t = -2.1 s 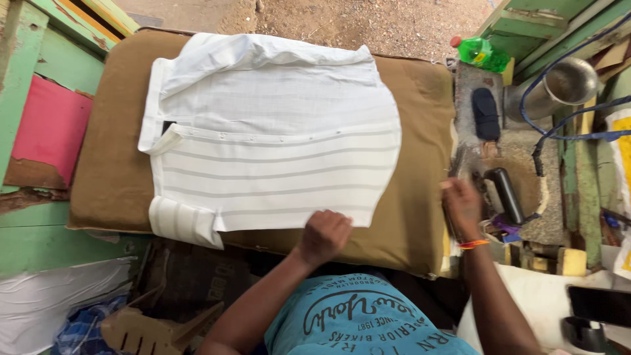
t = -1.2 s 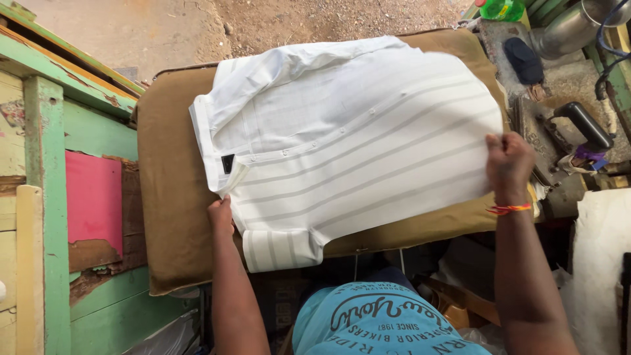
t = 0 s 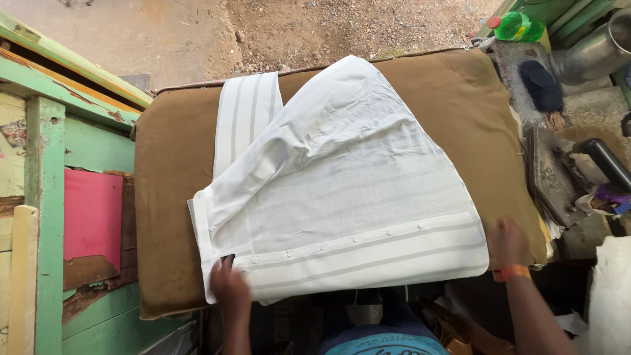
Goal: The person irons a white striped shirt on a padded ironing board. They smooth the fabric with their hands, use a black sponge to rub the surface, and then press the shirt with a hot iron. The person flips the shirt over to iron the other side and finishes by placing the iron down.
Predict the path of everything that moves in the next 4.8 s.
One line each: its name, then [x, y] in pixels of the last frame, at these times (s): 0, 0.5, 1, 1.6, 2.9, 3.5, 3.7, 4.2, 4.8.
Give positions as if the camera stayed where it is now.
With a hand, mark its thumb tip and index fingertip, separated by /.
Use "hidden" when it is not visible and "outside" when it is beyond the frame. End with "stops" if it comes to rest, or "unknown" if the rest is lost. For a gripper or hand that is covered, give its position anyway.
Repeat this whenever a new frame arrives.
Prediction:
white striped shirt: [340, 192] [331, 187] [331, 185] [329, 188] [310, 199] [301, 197] [305, 193] [304, 201] [324, 199]
left hand: [238, 269]/[227, 259] [295, 181]/[285, 170] [288, 188]/[273, 180] [243, 181]/[238, 176] [244, 263]/[227, 245] [227, 253]/[209, 248] [222, 239]/[221, 238] [247, 261]/[237, 251] [238, 254]/[210, 244]
right hand: [489, 218]/[492, 224] [408, 113]/[410, 113] [413, 108]/[418, 110] [421, 106]/[425, 107] [202, 199]/[198, 202] [212, 196]/[218, 192] [207, 202]/[214, 198] [233, 266]/[235, 264] [253, 279]/[244, 272]

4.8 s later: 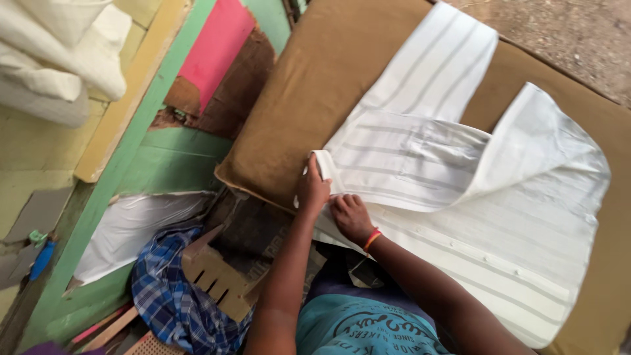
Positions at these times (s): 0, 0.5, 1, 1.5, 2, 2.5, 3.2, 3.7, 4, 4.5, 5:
white striped shirt: [463, 197] [455, 193] [485, 201] [472, 207] [443, 201] [446, 196] [444, 195] [445, 206] [449, 197] [440, 193] [459, 199]
left hand: [331, 180]/[313, 153] [324, 183]/[313, 159] [336, 192]/[327, 156] [340, 189]/[342, 171] [409, 256]/[418, 228] [412, 257]/[422, 228] [409, 259]/[420, 230] [394, 255]/[404, 234] [350, 254]/[357, 241] [341, 232]/[347, 218] [396, 153]/[396, 138]
right hand: [337, 214]/[333, 202] [499, 148]/[524, 117] [570, 266]/[596, 267] [567, 293]/[599, 302] [503, 149]/[494, 138] [451, 132]/[457, 95] [455, 108]/[455, 91] [341, 202]/[351, 188] [338, 192]/[341, 170] [333, 192]/[337, 188] [360, 202]/[357, 195]

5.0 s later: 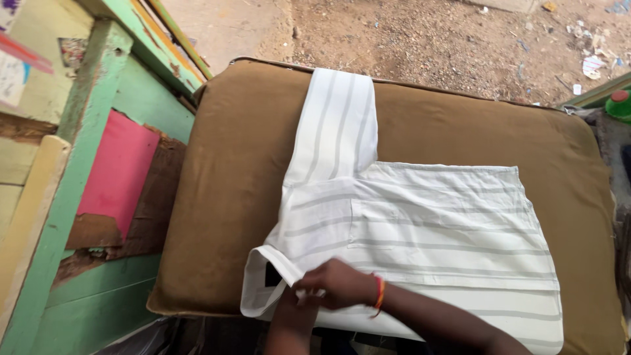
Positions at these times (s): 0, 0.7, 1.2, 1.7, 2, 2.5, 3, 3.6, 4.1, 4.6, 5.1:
white striped shirt: [404, 237] [394, 239] [390, 243] [403, 240] [404, 235] [406, 238] [408, 233] [403, 236] [402, 233] [407, 236] [399, 224]
left hand: [334, 212]/[330, 198] [315, 203]/[308, 192] [316, 199]/[308, 189] [336, 193]/[327, 185] [330, 189]/[321, 181] [371, 295]/[364, 290] [356, 283]/[358, 277] [379, 175]/[379, 162] [385, 183]/[380, 161] [376, 242]/[377, 223] [335, 265]/[336, 269]
right hand: [315, 280]/[310, 274] [350, 192]/[363, 166] [349, 192]/[362, 165] [354, 192]/[365, 166] [351, 198]/[367, 165] [348, 208]/[366, 165] [358, 195]/[367, 163] [507, 166]/[506, 163] [451, 181]/[450, 166] [507, 198]/[512, 185] [526, 258]/[534, 258]

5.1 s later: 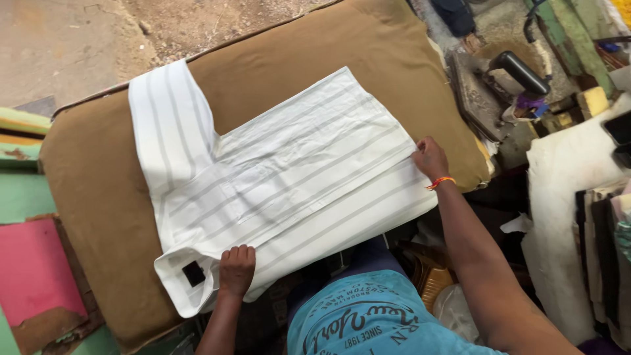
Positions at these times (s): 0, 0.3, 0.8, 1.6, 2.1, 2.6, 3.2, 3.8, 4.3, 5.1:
white striped shirt: [286, 187] [288, 189] [287, 192] [288, 193] [295, 199] [286, 194] [264, 195] [261, 203] [267, 196] [273, 201]
black oval sponge: [455, 16] [455, 16] [455, 16] [455, 16] hidden hidden [177, 245] [166, 212] [220, 228] [234, 149]
left hand: [245, 256]/[247, 258] [246, 255]/[247, 256] [265, 191]/[257, 188] [326, 189]/[301, 178] [316, 216]/[310, 216] [180, 259]/[190, 267] [196, 263]/[165, 268] [198, 269]/[167, 268] [288, 258]/[268, 241] [314, 235]/[294, 218]
right hand: [412, 153]/[419, 149] [413, 148]/[423, 149] [335, 145]/[332, 133] [403, 54]/[409, 34] unknown

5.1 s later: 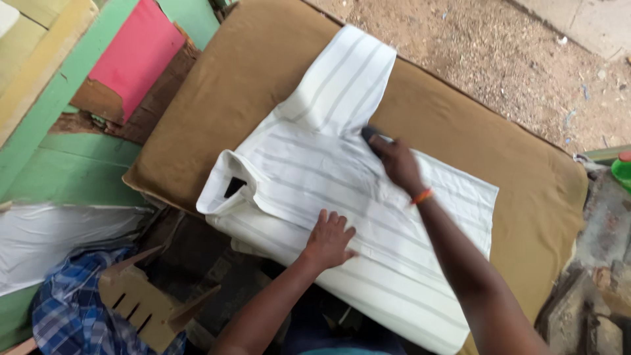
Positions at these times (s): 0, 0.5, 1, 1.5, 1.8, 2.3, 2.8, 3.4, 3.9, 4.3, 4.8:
white striped shirt: [350, 202] [350, 194] [355, 194] [343, 194] [353, 188] [359, 187] [361, 181] [353, 198] [354, 191] [351, 188] [353, 180]
black oval sponge: [379, 142] [363, 149] [396, 131] [481, 177] [356, 160] [481, 205] [503, 245] [461, 175] [463, 175] [514, 225] [539, 271]
left hand: [353, 259]/[350, 230] [348, 269]/[356, 230] [360, 159]/[362, 150] [361, 151]/[359, 127] [345, 166]/[344, 141] [337, 190]/[343, 165] [335, 198]/[337, 170] [361, 153]/[362, 129] [351, 182]/[355, 156] [347, 206]/[350, 178] [356, 219]/[362, 190]
right hand: [384, 158]/[370, 145] [372, 154]/[363, 143] [390, 150]/[389, 127] [469, 183]/[476, 163] [367, 176]/[368, 154] [458, 218]/[473, 199] [485, 244]/[501, 227] [448, 177]/[451, 168] [461, 189]/[463, 169] [501, 229]/[506, 220] [520, 272]/[535, 260]

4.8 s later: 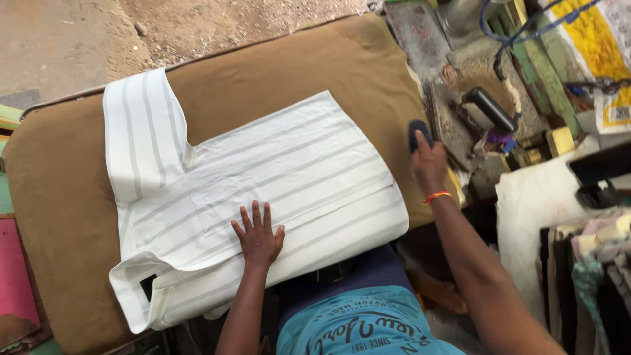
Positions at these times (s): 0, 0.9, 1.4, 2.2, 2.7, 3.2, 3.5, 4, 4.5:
white striped shirt: [251, 202] [268, 212] [273, 205] [270, 208] [274, 207] [279, 217] [266, 214] [265, 211] [263, 209]
black oval sponge: [421, 140] [337, 120] [430, 46] [439, 63] stops
metal iron with black handle: [476, 116] [476, 116] [476, 116] [476, 116] [491, 125] [407, 157] [300, 180] [241, 188] [229, 177]
left hand: [282, 225]/[265, 203] [293, 165]/[271, 154] [359, 153]/[341, 136] [308, 160]/[285, 150] [280, 191]/[251, 189] [261, 199]/[232, 194] [250, 210]/[225, 199] [222, 141]/[226, 141] [206, 154]/[204, 154]
right hand: [410, 153]/[411, 136] [341, 114]/[346, 122] [415, 60]/[418, 52] [356, 117]/[356, 107] [481, 125]/[484, 110] [411, 156]/[410, 146] [306, 182]/[304, 170] [241, 208]/[250, 183] [235, 198]/[238, 170]

